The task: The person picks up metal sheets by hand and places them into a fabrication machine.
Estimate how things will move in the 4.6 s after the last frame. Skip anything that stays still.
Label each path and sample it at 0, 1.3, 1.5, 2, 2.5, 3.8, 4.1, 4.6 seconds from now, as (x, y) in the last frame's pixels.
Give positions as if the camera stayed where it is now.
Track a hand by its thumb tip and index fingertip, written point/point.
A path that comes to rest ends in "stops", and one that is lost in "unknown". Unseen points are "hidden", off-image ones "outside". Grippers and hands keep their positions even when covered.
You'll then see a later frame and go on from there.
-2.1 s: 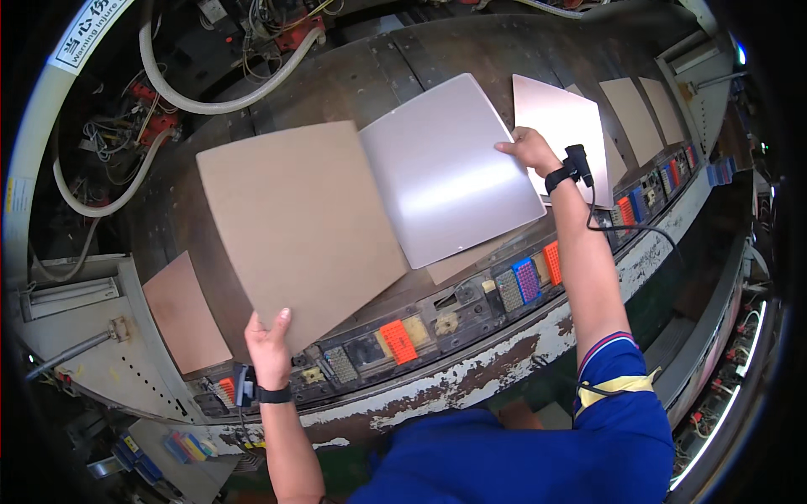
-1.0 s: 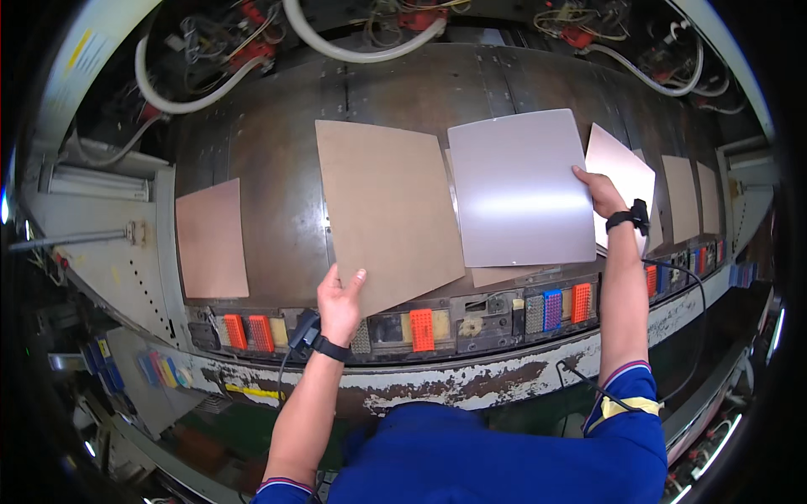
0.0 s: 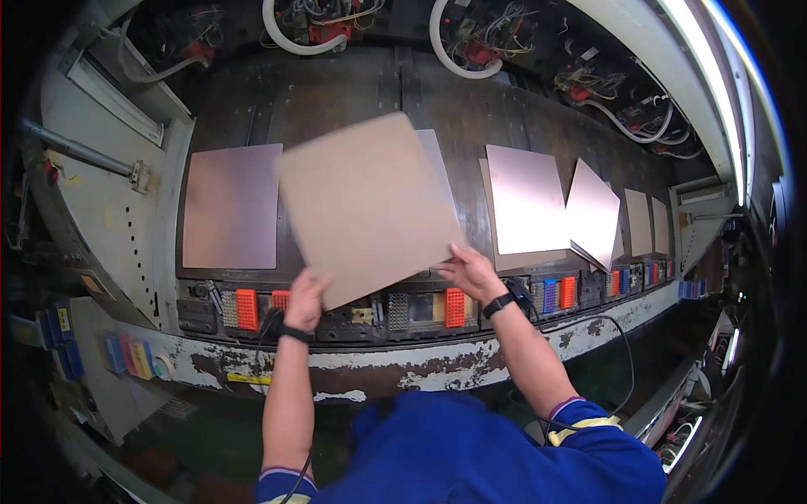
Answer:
brown backing board: (368, 205) (392, 193) (389, 192) (394, 186) (430, 238) hidden hidden hidden
copper and silver metal sheet: (434, 164) hidden hidden hidden (435, 201) (427, 263) (393, 212) (396, 163)
left hand: (328, 278)/(328, 265) (401, 254)/(391, 217) (409, 256)/(399, 215) (413, 261)/(404, 221) (381, 221)/(324, 212) (384, 307)/(389, 297) (326, 239)/(330, 241) (333, 164)/(336, 166)
right hand: (454, 243)/(442, 245) (451, 244)/(463, 239) (439, 187)/(451, 175) (405, 135)/(414, 126) (459, 212)/(459, 192) (491, 286)/(487, 289) (460, 236)/(455, 240) (359, 275)/(352, 275)

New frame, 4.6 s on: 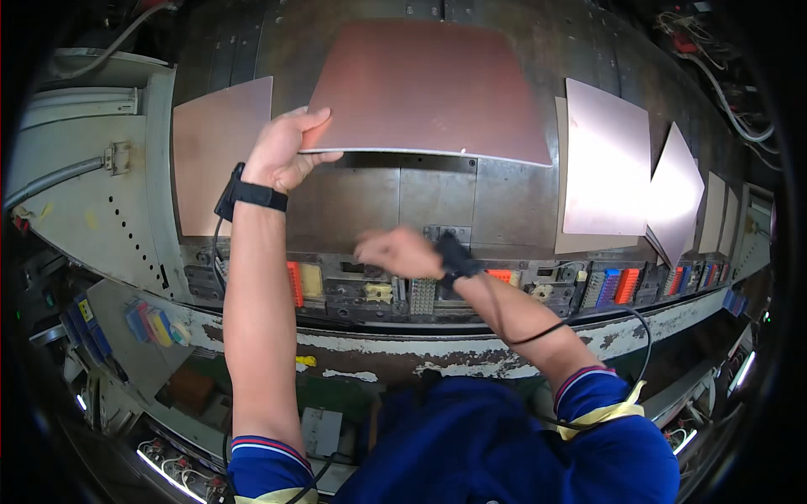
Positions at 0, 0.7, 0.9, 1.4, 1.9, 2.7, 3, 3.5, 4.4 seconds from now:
copper and silver metal sheet: (426, 98) (421, 150) (418, 152) (404, 146) stops
copper and silver metal sheet: (607, 161) (607, 161) (607, 161) (607, 161) (622, 170) (660, 180) (672, 217) (687, 206) (655, 182)
brown backing board: (593, 242) (593, 242) (593, 242) (593, 242) (593, 242) (593, 242) (593, 242) (588, 171) (604, 189)
copper and silver metal sheet: (675, 192) (675, 192) (675, 192) (675, 192) (661, 189) (693, 190) (712, 200) stops
left hand: (324, 106)/(332, 105) (365, 222)/(334, 208) (359, 213)/(339, 201) (449, 215)/(429, 174) (548, 220)/(536, 190) (614, 207)/(604, 202) (635, 233)/(629, 227) (553, 221)/(525, 219) (539, 250)/(535, 236)
right hand: (374, 248)/(365, 246) (482, 223)/(498, 217) (486, 213)/(502, 204) (379, 126)/(397, 99) (680, 229)/(679, 240) (710, 213)/(713, 212) (684, 187)/(670, 189) (715, 208)/(708, 204) (642, 234)/(633, 226)

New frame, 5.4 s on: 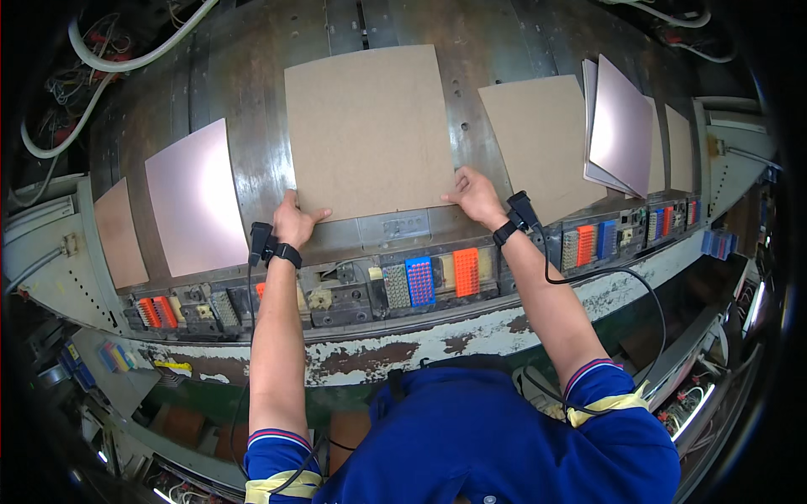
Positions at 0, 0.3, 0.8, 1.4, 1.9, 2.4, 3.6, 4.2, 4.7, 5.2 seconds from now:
copper and silver metal sheet: hidden hidden hidden hidden (302, 111) (343, 203) (403, 226) (373, 153) (361, 159) (370, 161)
brown backing board: (369, 132) (369, 132) (371, 133) (372, 137) (346, 167) (360, 220) hidden hidden hidden hidden
left hand: (327, 212)/(302, 200) (329, 212)/(304, 202) (333, 215)/(304, 199) (391, 218)/(374, 164) (255, 176)/(197, 174) (249, 216)/(219, 204) (356, 288)/(363, 269) (331, 222)/(315, 223) (333, 240)/(301, 226) (318, 149)/(294, 126)
right hand: (443, 198)/(459, 188) (445, 193)/(461, 185) (448, 195)/(463, 188) (378, 67)/(393, 43) (395, 121)/(410, 90) (411, 212)/(438, 186) (489, 250)/(488, 252) (445, 209)/(454, 210) (437, 213)/(452, 201) (421, 105)/(442, 90)

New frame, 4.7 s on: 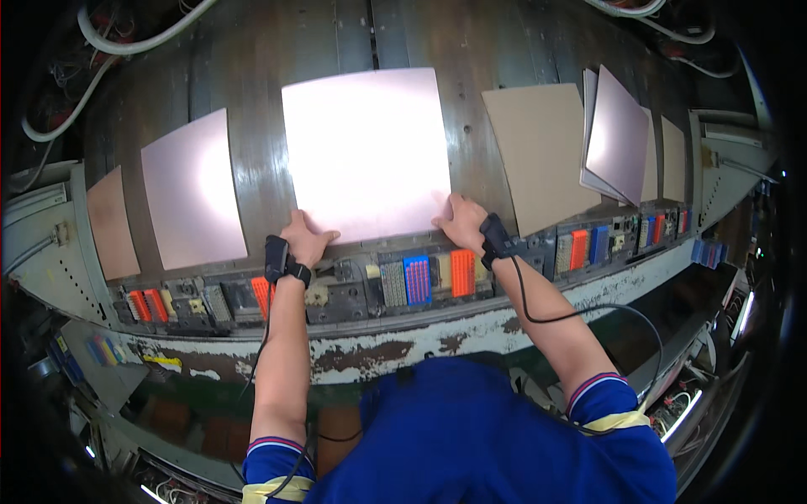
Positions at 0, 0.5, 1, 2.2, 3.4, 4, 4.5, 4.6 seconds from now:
copper and silver metal sheet: (367, 155) (377, 146) (428, 150) stops
copper and silver metal sheet: (618, 135) (618, 135) (618, 135) (640, 135) (661, 172) (652, 210) (724, 182) (724, 182)
brown backing board: (537, 151) (537, 151) (537, 151) (539, 148) (541, 144) (456, 299) (577, 172) (579, 164)
left hand: (334, 235)/(302, 218) (324, 142)/(302, 117) (410, 203)/(403, 176) (522, 196)/(495, 186) (522, 187)/(513, 192) (453, 329)/(442, 314) (535, 234)/(530, 228) (530, 220)/(528, 219)
right hand: (439, 213)/(454, 201) (430, 105)/(451, 92) (350, 123)/(374, 77) (659, 161)/(654, 160) (664, 123)/(658, 125) (656, 129)/(641, 125) (612, 201)/(601, 201) (608, 203)/(601, 200)

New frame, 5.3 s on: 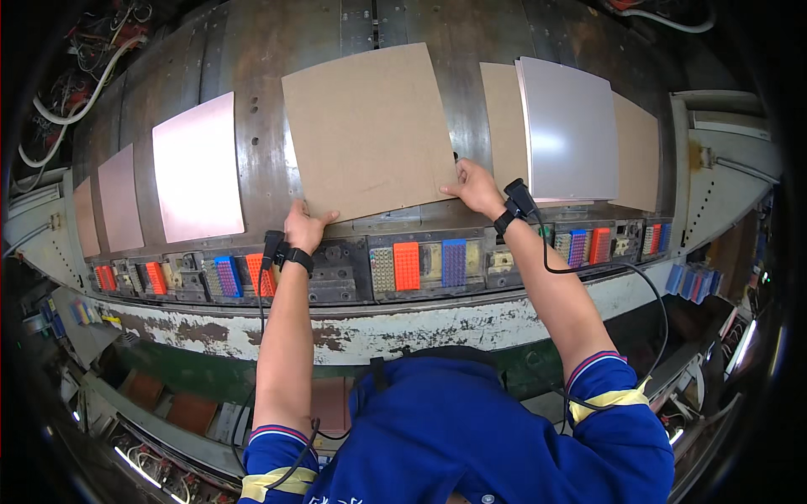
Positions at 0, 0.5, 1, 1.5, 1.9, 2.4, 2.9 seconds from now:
copper and silver metal sheet: hidden hidden hidden (280, 38) (297, 295) (339, 351) (337, 350)
brown backing board: (368, 131) (373, 129) (367, 131) (362, 126) (357, 224) (364, 255) (369, 261)
left hand: (334, 216)/(309, 211) (345, 213)/(318, 189) (394, 210)/(376, 158) (382, 202)/(347, 160) (235, 196)/(245, 188) (255, 238)/(262, 238) (286, 249)/(260, 239)
right hand: (443, 190)/(460, 181) (447, 188)/(465, 180) (410, 87)/(422, 68) (382, 62)/(393, 48) (409, 184)/(431, 163) (427, 210)/(425, 188) (426, 212)/(432, 196)

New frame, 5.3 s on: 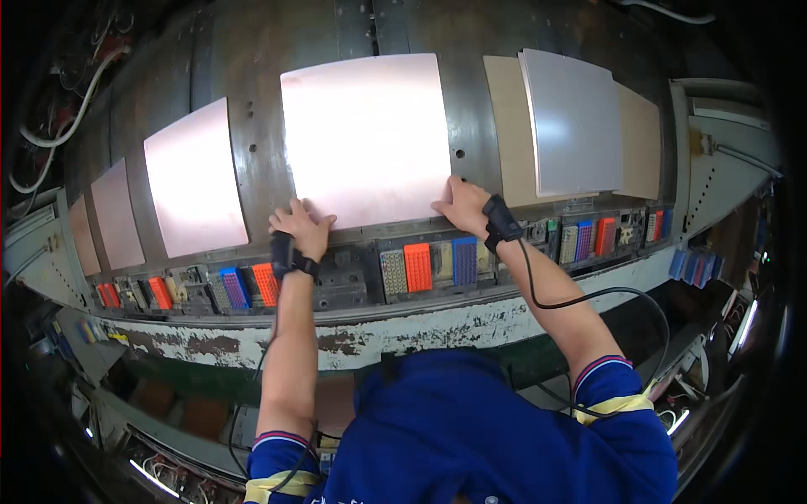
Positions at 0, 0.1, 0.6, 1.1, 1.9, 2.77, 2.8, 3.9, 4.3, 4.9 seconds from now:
copper and silver metal sheet: (367, 140) (367, 140) (347, 143) hidden hidden hidden hidden hidden hidden hidden
brown backing board: (509, 129) (509, 129) (509, 129) (509, 129) (509, 129) (555, 130) (551, 129) (575, 113) (561, 108) (568, 108)
silver-gray metal sheet: (574, 125) (574, 125) (574, 125) (561, 120) (656, 143) hidden hidden (662, 146) stops
copper and silver metal sheet: hidden hidden hidden hidden (530, 117) (634, 130) (632, 128) (605, 76) hidden hidden
left hand: (326, 219)/(299, 211) (368, 204)/(348, 181) (411, 190)/(388, 157) (530, 203)/(520, 164) (485, 190)/(458, 181) (523, 185)/(498, 185) (524, 183)/(498, 184) (512, 157)/(507, 147) (502, 162)/(482, 154) (527, 170)/(513, 132)
right hand: (439, 206)/(456, 191) (439, 181)/(454, 167) (346, 115)/(362, 71) (607, 149)/(611, 156) (670, 151)/(671, 150) (670, 123)/(664, 126) (669, 119)/(662, 122) (607, 155)/(595, 151) (581, 164)/(588, 155) (581, 167)/(592, 160)

